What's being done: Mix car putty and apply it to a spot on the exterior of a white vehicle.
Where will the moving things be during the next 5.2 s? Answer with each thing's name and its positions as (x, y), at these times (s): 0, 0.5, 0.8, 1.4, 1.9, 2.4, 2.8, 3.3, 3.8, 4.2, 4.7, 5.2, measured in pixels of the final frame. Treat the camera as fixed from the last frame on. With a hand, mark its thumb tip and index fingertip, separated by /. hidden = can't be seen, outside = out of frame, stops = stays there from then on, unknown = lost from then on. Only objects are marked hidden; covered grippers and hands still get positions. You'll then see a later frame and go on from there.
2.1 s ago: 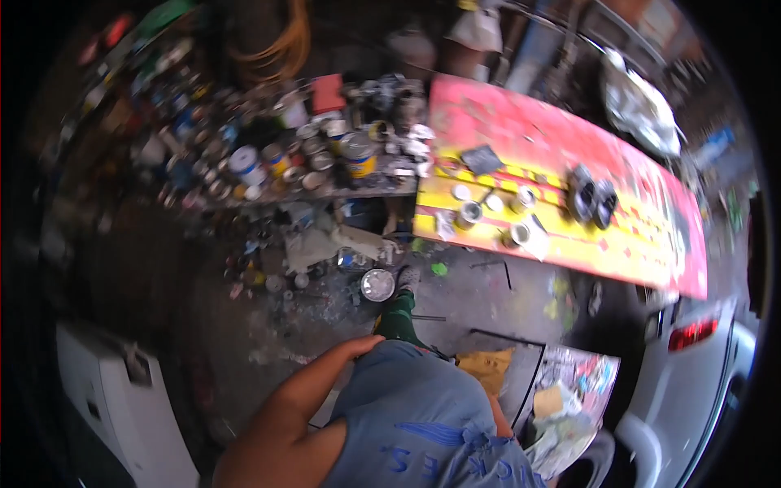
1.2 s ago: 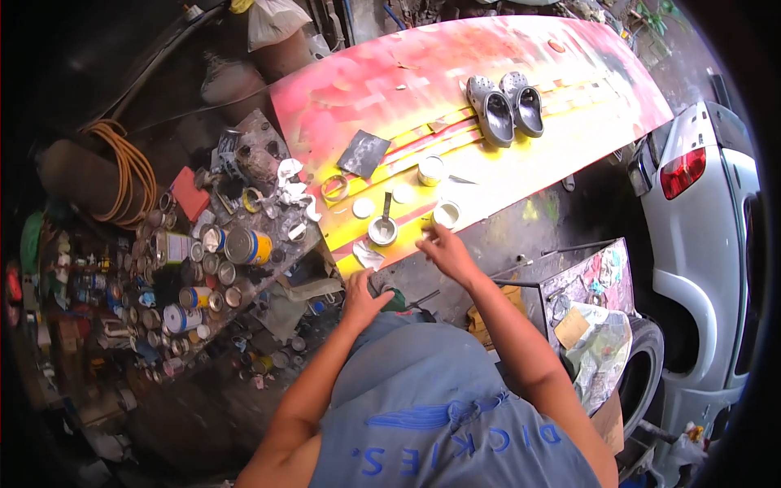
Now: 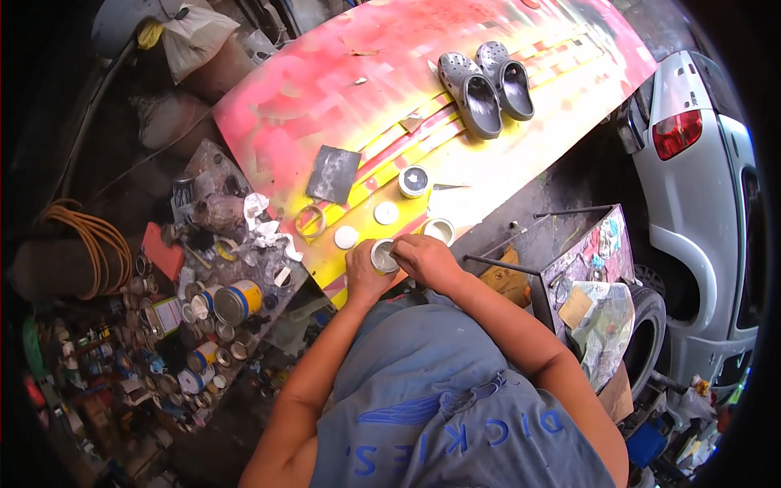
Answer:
narrow metal putty spatula: hidden (409, 251) (419, 249) (424, 259) (400, 228) (399, 225) (399, 225) (399, 225) (399, 225) (399, 225) (394, 239) (418, 236)
small can of cream-white paint: (438, 232) (438, 232) (438, 232) (438, 232) (438, 232) (438, 232) (438, 232) (439, 238) (444, 240) (417, 275) (359, 288) (353, 279)
left hand: (395, 265)/(377, 242) (399, 261)/(380, 241) (404, 268)/(380, 244) (400, 265)/(380, 245) (397, 259)/(371, 227) (396, 284)/(363, 268) (437, 265)/(404, 245) (447, 246)/(418, 232) (458, 255)/(422, 231) (430, 282)/(395, 263) (380, 292)/(345, 272) (371, 288)/(342, 261)
right hand: (398, 262)/(401, 256) (419, 246)/(423, 245) (449, 240)/(448, 239) (447, 252)/(447, 255) (404, 223)/(408, 215) (426, 202)/(426, 187) (473, 240)/(461, 226) (459, 242)/(441, 227) (470, 250)/(453, 235) (438, 234)/(436, 224) (399, 239)/(398, 233) (439, 225)/(433, 229)

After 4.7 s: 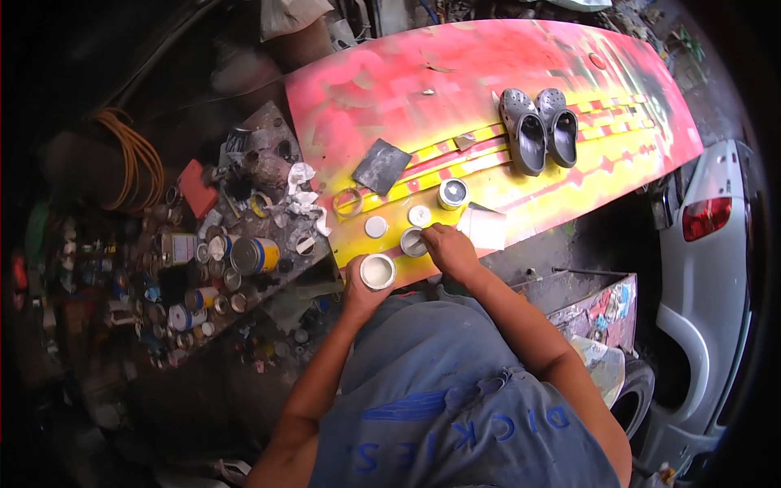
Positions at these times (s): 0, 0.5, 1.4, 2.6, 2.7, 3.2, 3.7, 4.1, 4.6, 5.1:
narrow metal putty spatula: (422, 239) (443, 244) (448, 244) (447, 245) (443, 244) (448, 241) (441, 240) (425, 240) (417, 242) (429, 242)
small can of cream-white paint: (377, 272) (374, 261) (388, 249) (389, 250) (382, 252) (376, 250) (367, 256) (359, 260) (360, 255) (364, 255)
left hand: (393, 285)/(367, 256) (386, 280)/(368, 245) (392, 265)/(380, 230) (394, 268)/(383, 234) (386, 269)/(373, 235) (382, 265)/(365, 233) (379, 274)/(359, 243) (375, 276)/(353, 246) (375, 273)/(355, 244) (378, 273)/(358, 242)
right hand: (427, 240)/(427, 236) (466, 241)/(459, 243) (475, 239)/(467, 236) (466, 241)/(459, 242) (460, 238)/(453, 238) (466, 235)/(459, 235) (455, 238)/(454, 234) (429, 243)/(428, 235) (427, 249)/(426, 242) (440, 239)/(440, 238)

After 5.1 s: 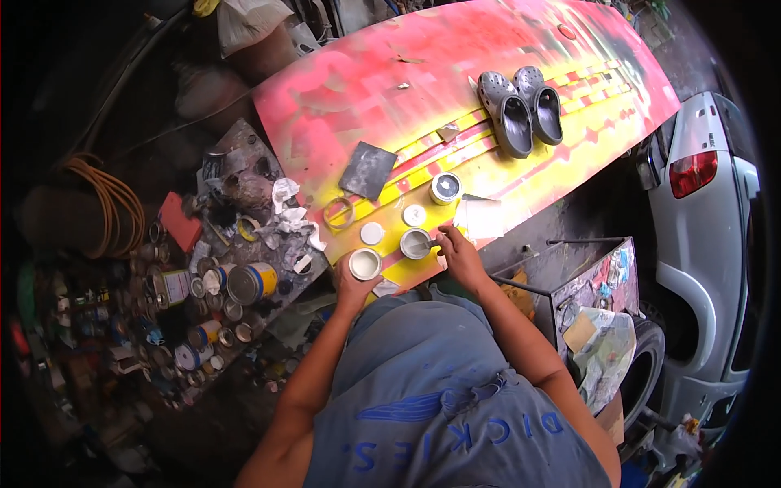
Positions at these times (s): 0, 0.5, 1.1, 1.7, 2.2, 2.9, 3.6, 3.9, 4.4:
round paint can lid with white underside: (415, 216) (415, 216) (415, 216) (419, 211) (421, 211) (378, 260) stops
left hand: (380, 280)/(355, 252) (381, 280)/(357, 255) (394, 206)/(392, 222) (394, 211)/(396, 219) (402, 209)/(402, 211) (375, 282)/(375, 277) (377, 265)/(361, 257) (378, 265)/(366, 255) (377, 267)/(359, 253)
right hand: (439, 237)/(438, 235) (470, 222)/(461, 224) (428, 220)/(425, 227) (430, 222)/(420, 224) (484, 244)/(473, 243) (478, 284)/(469, 278) (424, 290)/(423, 283) (386, 280)/(396, 272) (378, 266)/(385, 258)

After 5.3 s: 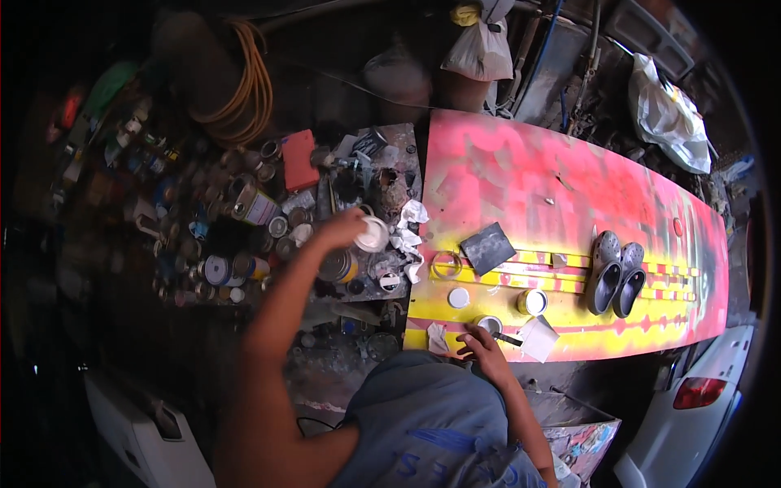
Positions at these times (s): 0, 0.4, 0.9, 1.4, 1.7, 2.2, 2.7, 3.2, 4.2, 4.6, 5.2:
small can of cream-white paint: (371, 234) (351, 238) (338, 227) stops
round paint can lid with white underside: (371, 233) (351, 237) (338, 226) stops
small paint can with yellow label: (532, 303) (532, 303) (532, 303) (532, 303) (532, 303) (530, 301) (472, 306) (456, 341) (467, 336) stops
metal can lid with white spot: (536, 301) (536, 301) (536, 301) (536, 301) (536, 301) (534, 301) (467, 305) (457, 341) (468, 336) stops
left hand: (365, 230)/(365, 226) (340, 238)/(337, 238) (328, 215)/(324, 210) (457, 304)/(451, 305) (509, 314)/(519, 294) (522, 313)/(537, 287) (463, 320)/(469, 281) (451, 352)/(461, 325) (455, 339)/(466, 312) (405, 363)/(403, 340) (413, 357)/(404, 346)
right hand: (466, 337)/(463, 326) (500, 380)/(498, 375) (488, 404)/(486, 410) (484, 402)/(484, 408) (486, 407)/(485, 409) (497, 404)/(494, 407) (497, 375)/(498, 373) (473, 347)/(495, 339) (500, 378)/(521, 378) (542, 434)/(542, 436) (555, 441)/(552, 445)

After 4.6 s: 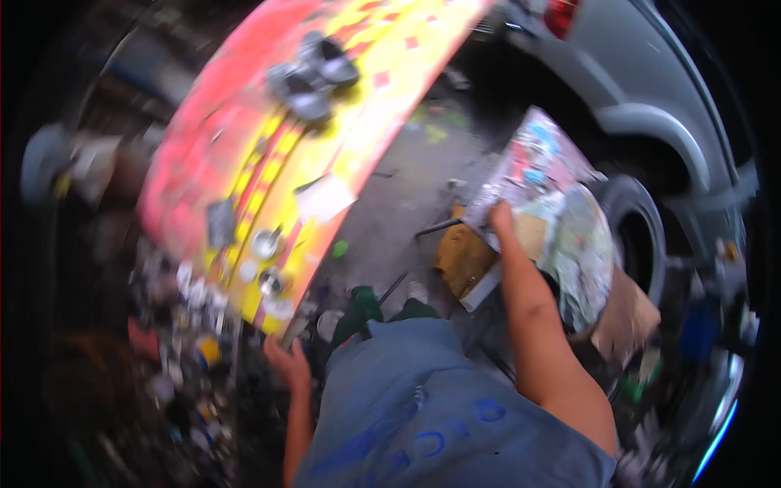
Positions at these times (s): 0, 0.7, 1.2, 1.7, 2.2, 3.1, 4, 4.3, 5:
crumpled white rag: (277, 310) (277, 310) (284, 301) (291, 319) (282, 318) (309, 320) (262, 311) (254, 316) (254, 316)
thin metal hand tool: (490, 218) (494, 218) (385, 294) (289, 338) (285, 339) (333, 340) (517, 214) (513, 243) hidden
left hand: (294, 346)/(270, 339) (295, 334)/(286, 336) (285, 302)/(283, 300) (301, 325)/(299, 311) (278, 310)/(283, 304) (303, 320)/(307, 307) (259, 308)/(255, 309) (257, 310)/(244, 303) (293, 299)/(269, 280)
right hand: (484, 206)/(488, 206) (499, 194)/(506, 198) (407, 287)/(403, 279) (321, 317)/(328, 319) (300, 321)/(297, 312) (340, 326)/(344, 320) (513, 213)/(523, 206) (432, 242)/(440, 227) (290, 240)/(300, 229)

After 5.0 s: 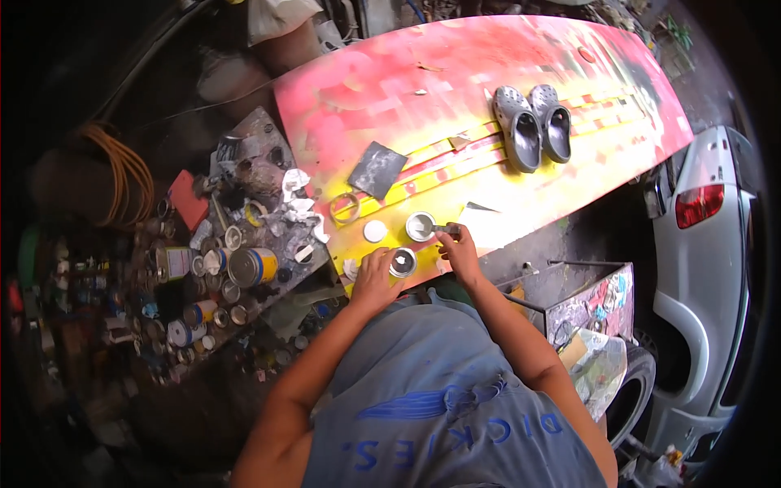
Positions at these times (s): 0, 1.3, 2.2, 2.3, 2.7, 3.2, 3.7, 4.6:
narrow metal putty spatula: (442, 228) (437, 251) (472, 249) (472, 267) (451, 304) (450, 304) (436, 271) (474, 244)
small paint can with yellow label: (402, 262) (401, 262) (405, 264) (407, 264) (408, 263) (408, 263) (406, 261) (418, 262)
metal can lid with white spot: (402, 261) (401, 261) (407, 263) (408, 263) (410, 261) (411, 262) (410, 260) (385, 263)
left hand: (401, 283)/(394, 252) (395, 286)/(379, 249) (407, 279)/(396, 241) (409, 280)/(398, 241) (411, 276)/(401, 241) (414, 275)/(407, 245) (414, 274)/(408, 248) (369, 264)/(374, 264)
right hand: (438, 235)/(445, 231) (452, 271)/(443, 259) (488, 232)/(483, 234) (473, 242)/(471, 241) (428, 273)/(431, 274) (424, 276)/(425, 280) (425, 276)/(429, 274) (500, 234)/(500, 234)

